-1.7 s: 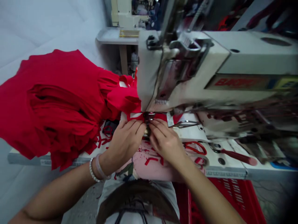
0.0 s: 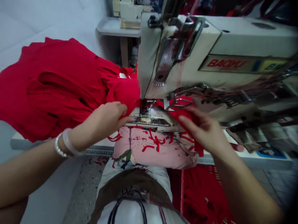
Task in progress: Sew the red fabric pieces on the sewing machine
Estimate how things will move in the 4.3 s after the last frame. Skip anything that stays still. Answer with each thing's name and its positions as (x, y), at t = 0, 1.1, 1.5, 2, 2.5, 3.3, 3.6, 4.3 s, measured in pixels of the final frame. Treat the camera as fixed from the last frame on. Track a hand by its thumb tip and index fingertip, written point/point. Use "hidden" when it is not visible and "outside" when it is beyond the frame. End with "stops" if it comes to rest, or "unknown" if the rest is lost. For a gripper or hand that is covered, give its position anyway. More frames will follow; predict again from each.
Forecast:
red fabric garment piece: (128, 96) (129, 105) (132, 101) (130, 101) (130, 101) (131, 100) stops
right hand: (175, 122)/(177, 114) (199, 151)/(201, 151) (152, 125)/(149, 116) (148, 126)/(146, 115) (149, 125)/(147, 115) (149, 120)/(145, 116) (148, 118)/(144, 112) (165, 127)/(163, 119)

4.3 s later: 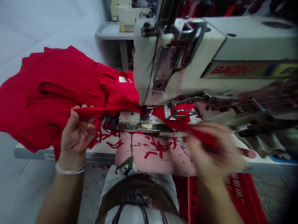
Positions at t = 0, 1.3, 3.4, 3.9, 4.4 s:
red fabric garment piece: (130, 105) (130, 103) (67, 77) (43, 78) hidden
red fabric garment piece: hidden hidden hidden (134, 72) (129, 98)
left hand: (83, 108)/(90, 104) (139, 128)/(145, 120) (51, 47)/(46, 50) (132, 56)/(122, 62) (121, 108)/(117, 106)
right hand: (168, 135)/(165, 128) (150, 129)/(147, 121) unknown

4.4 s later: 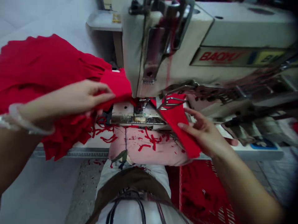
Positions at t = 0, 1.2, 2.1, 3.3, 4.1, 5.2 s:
red fabric garment piece: (122, 90) (124, 98) (124, 100) (125, 98) (124, 98) (123, 96)
left hand: (114, 100)/(109, 99) (121, 97)/(113, 99) (65, 80)/(83, 80) (132, 125)/(138, 116) (130, 123)/(138, 113) (128, 117)/(138, 112)

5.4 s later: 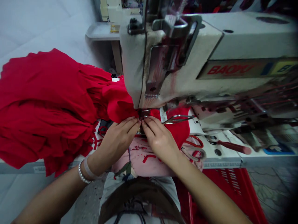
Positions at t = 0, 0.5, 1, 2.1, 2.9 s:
left hand: (133, 130)/(141, 123) (102, 131)/(100, 132) (140, 128)/(143, 125) (134, 133)/(140, 123) (132, 129)/(140, 122)
right hand: (146, 130)/(141, 122) (202, 146)/(204, 149) (152, 138)/(148, 127) (145, 134)/(142, 123) (147, 128)/(142, 122)

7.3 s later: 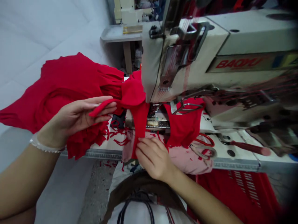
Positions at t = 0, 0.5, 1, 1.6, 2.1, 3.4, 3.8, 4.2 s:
left hand: (105, 107)/(112, 101) (104, 106)/(100, 99) (151, 123)/(156, 121) (147, 129)/(151, 121) (144, 128)/(150, 119) (142, 122)/(150, 117) (141, 122)/(139, 114) (103, 109)/(105, 111)
right hand: (140, 152)/(136, 151) (188, 139)/(181, 133) (160, 130)/(157, 124) (156, 132)/(153, 122) (156, 130)/(153, 120) (158, 123)/(152, 116) (162, 134)/(160, 128) (207, 133)/(213, 133)

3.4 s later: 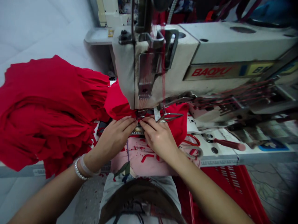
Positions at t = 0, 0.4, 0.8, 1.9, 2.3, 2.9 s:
left hand: (129, 129)/(138, 123) (128, 129)/(126, 121) (82, 119)/(86, 120) (132, 135)/(139, 126) (132, 132)/(139, 123) (132, 130)/(138, 123)
right hand: (145, 128)/(140, 121) (150, 140)/(148, 134) (192, 138)/(197, 137) (143, 136)/(141, 126) (143, 132)/(140, 123) (144, 128)/(140, 123)

